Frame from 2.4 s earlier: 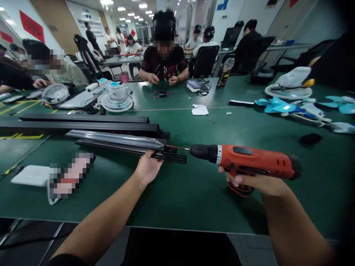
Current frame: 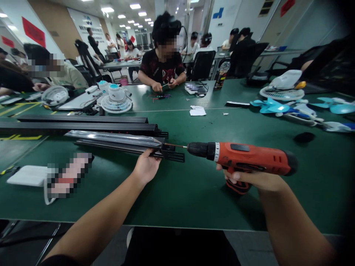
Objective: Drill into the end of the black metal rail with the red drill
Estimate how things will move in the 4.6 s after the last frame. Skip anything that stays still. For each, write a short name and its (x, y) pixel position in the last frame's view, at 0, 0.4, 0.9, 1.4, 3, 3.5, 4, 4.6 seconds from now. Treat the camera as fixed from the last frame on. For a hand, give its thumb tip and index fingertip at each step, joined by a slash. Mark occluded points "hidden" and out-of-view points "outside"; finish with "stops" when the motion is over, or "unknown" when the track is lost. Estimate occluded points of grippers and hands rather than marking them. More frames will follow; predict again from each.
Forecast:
red cordless drill: (243, 157) (244, 158) (244, 158) (236, 153) (237, 154) (238, 155) stops
left hand: (155, 146)/(156, 142) (155, 147)/(156, 141) (155, 147)/(157, 143) (151, 145)/(151, 141) (153, 146)/(153, 144) (147, 146)/(147, 145) (146, 146)/(148, 144) (151, 147)/(152, 144)
right hand: (227, 174)/(218, 168) (229, 175)/(219, 169) (228, 178)/(219, 168) (225, 171)/(215, 157) (223, 171)/(215, 164) stops

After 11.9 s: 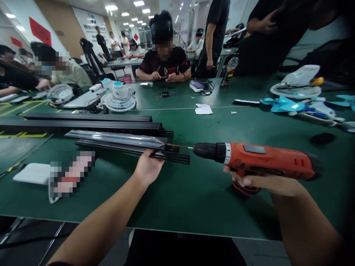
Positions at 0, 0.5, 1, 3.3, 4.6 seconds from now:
red cordless drill: (256, 160) (256, 160) (255, 160) (256, 160) (242, 150)
left hand: (156, 147)/(159, 138) (156, 147)/(158, 138) (156, 148)/(157, 138) (157, 149)/(156, 144) (154, 148)/(151, 143)
right hand: (236, 179)/(225, 170) (232, 175)/(226, 169) (235, 176)/(227, 169) (233, 177)/(226, 170) (226, 166)/(220, 161)

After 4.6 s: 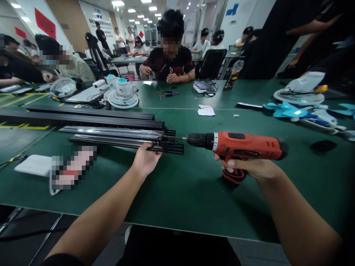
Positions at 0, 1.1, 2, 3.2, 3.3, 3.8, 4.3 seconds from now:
red cordless drill: (239, 147) (239, 149) (241, 150) (241, 151) (242, 151) (243, 152) (245, 154)
left hand: (153, 144)/(151, 138) (154, 144)/(155, 135) stops
right hand: (223, 162)/(217, 157) (224, 164)/(217, 161) (222, 165)/(217, 160) (221, 164)/(218, 161) (221, 164)/(218, 161) (222, 166)/(219, 162) (225, 171)/(213, 158)

